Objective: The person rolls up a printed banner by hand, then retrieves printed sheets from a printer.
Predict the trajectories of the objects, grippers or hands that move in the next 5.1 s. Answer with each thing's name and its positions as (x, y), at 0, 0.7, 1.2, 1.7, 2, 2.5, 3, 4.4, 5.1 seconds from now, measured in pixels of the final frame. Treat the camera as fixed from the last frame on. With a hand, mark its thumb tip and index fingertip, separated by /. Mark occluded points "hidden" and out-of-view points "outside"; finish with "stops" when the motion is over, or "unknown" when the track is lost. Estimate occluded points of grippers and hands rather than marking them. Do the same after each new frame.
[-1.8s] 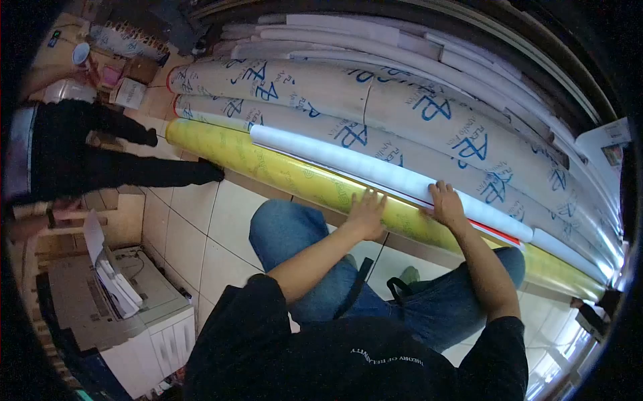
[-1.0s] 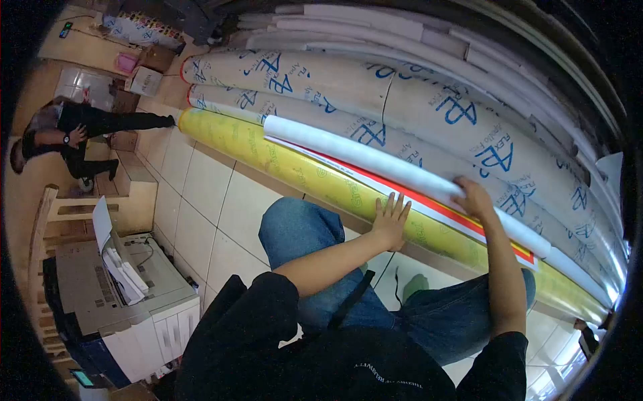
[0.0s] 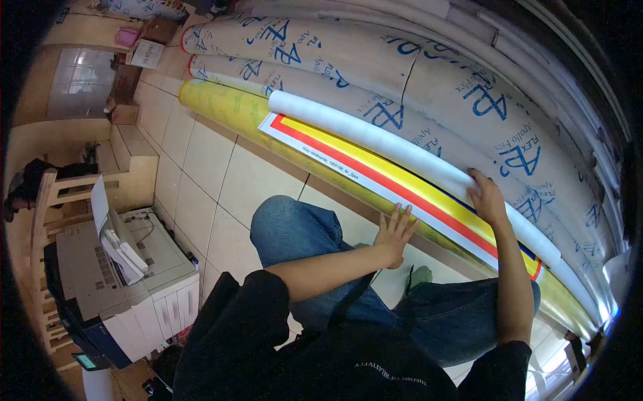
printed vinyl banner with white back: (417, 172) (416, 174) (414, 174) (414, 175) (415, 176) (414, 176) (414, 176) (521, 199) (478, 199)
right hand: (472, 192)/(472, 173) (473, 189)/(469, 174) (472, 191)/(469, 177) (472, 192)/(470, 178) (472, 192)/(470, 178) (471, 193)/(469, 179) (467, 200)/(467, 187) (527, 210)/(534, 193) (488, 231)/(497, 195)

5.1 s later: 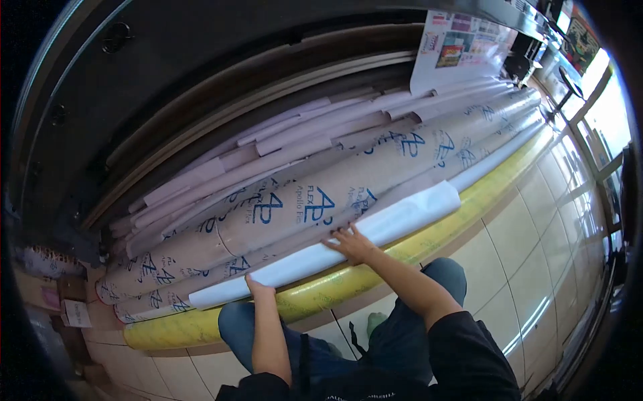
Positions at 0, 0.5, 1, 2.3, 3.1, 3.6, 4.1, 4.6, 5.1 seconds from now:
printed vinyl banner with white back: (327, 255) (246, 283) (254, 288) (456, 292) (490, 339) (531, 301) (522, 303) (528, 310) (526, 306)
left hand: (246, 271)/(255, 265) (151, 323)/(155, 306) (170, 334)/(176, 315) (298, 219)/(319, 201) (487, 254)/(486, 257) (474, 263)/(469, 262) (456, 278)/(452, 275) (455, 309)/(469, 301) (459, 313)/(460, 312)
right hand: (349, 262)/(326, 241) (336, 273)/(314, 245) (344, 257)/(322, 246) (558, 331)/(558, 316) (486, 392)/(486, 387) (490, 387)/(490, 387) outside/(429, 400) (458, 368)/(473, 358) (476, 367)/(477, 367)

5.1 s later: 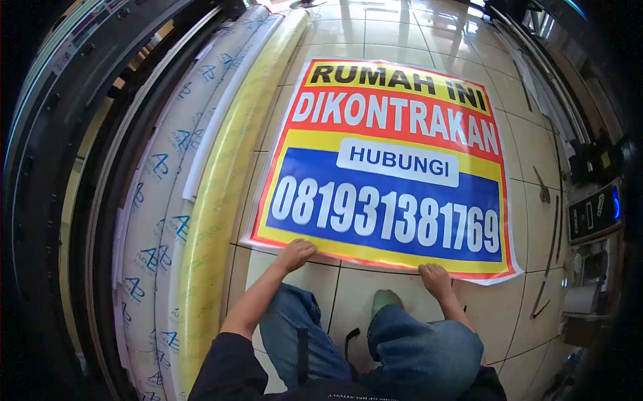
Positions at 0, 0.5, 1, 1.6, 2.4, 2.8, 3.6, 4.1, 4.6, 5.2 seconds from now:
printed vinyl banner with white back: (394, 158) (391, 151) (397, 155) (396, 140) (380, 110) (370, 97) (386, 109) (386, 108) (391, 91) (393, 98)
left hand: (310, 256)/(313, 254) (339, 205)/(337, 183) (351, 227)/(355, 211) (350, 222)/(361, 204) (322, 293)/(299, 296) (326, 277)/(304, 283) (317, 268)/(300, 277) (255, 159)/(255, 167) (262, 106)/(257, 116) (290, 118)/(284, 121)
right hand: (424, 272)/(424, 271) (455, 210)/(458, 192) (438, 243)/(435, 230) (427, 228)/(417, 208) (417, 159)/(402, 150) (400, 131)/(385, 120) (396, 117)/(381, 114) (410, 111)/(401, 104) (403, 85)/(401, 76) (411, 98)/(410, 82)

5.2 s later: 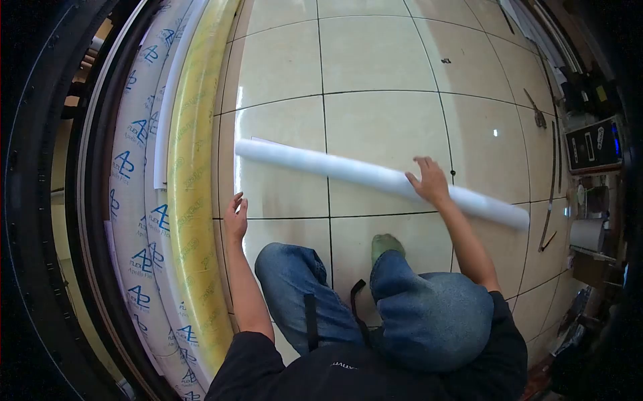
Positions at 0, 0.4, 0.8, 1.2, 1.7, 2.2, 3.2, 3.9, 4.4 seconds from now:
printed vinyl banner with white back: (382, 178) (376, 202) (387, 178) (390, 190) (396, 212) (406, 147) (198, 250) (189, 278) (196, 295)
left hand: (245, 201)/(241, 194) (244, 200)/(241, 194) (251, 184)/(250, 180) (245, 142)/(246, 139) (269, 130)/(259, 131) (324, 155)/(325, 123) (157, 356)/(140, 349) (229, 370)/(222, 370) outside
right hand: (406, 185)/(417, 157) (402, 227)/(398, 199) (412, 205)/(412, 182) (409, 217)/(413, 190) (414, 215)/(413, 198) (432, 173)/(435, 143) (227, 189)/(183, 196) (160, 228)/(148, 230) outside

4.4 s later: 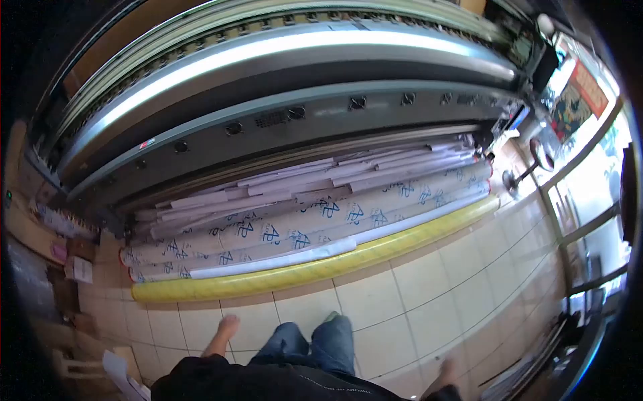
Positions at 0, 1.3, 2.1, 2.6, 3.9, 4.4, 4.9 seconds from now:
left hand: (239, 320)/(236, 321) (100, 344)/(106, 340) (76, 330)/(79, 327) (88, 333)/(91, 337) (358, 330)/(358, 322) (385, 331)/(378, 328) (477, 291)/(472, 289)
right hand: (445, 355)/(445, 356) (108, 328)/(110, 328) (91, 326)/(95, 326) outside outside outside (493, 399)/(489, 398)

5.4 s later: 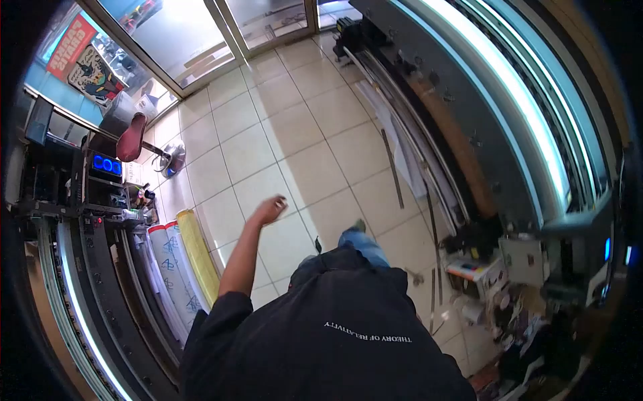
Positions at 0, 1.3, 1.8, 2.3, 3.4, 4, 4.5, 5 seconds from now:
left hand: (286, 205)/(284, 199) (365, 169)/(367, 175) (352, 178)/(350, 180) (330, 73)/(302, 94) (286, 99)/(265, 110) (257, 345)/(255, 374) outside unknown
right hand: (400, 304)/(399, 302) (395, 116)/(390, 112) (341, 136)/(337, 142) (298, 69)/(329, 92) (311, 112)/(305, 147) (290, 354)/(281, 363) outside unknown

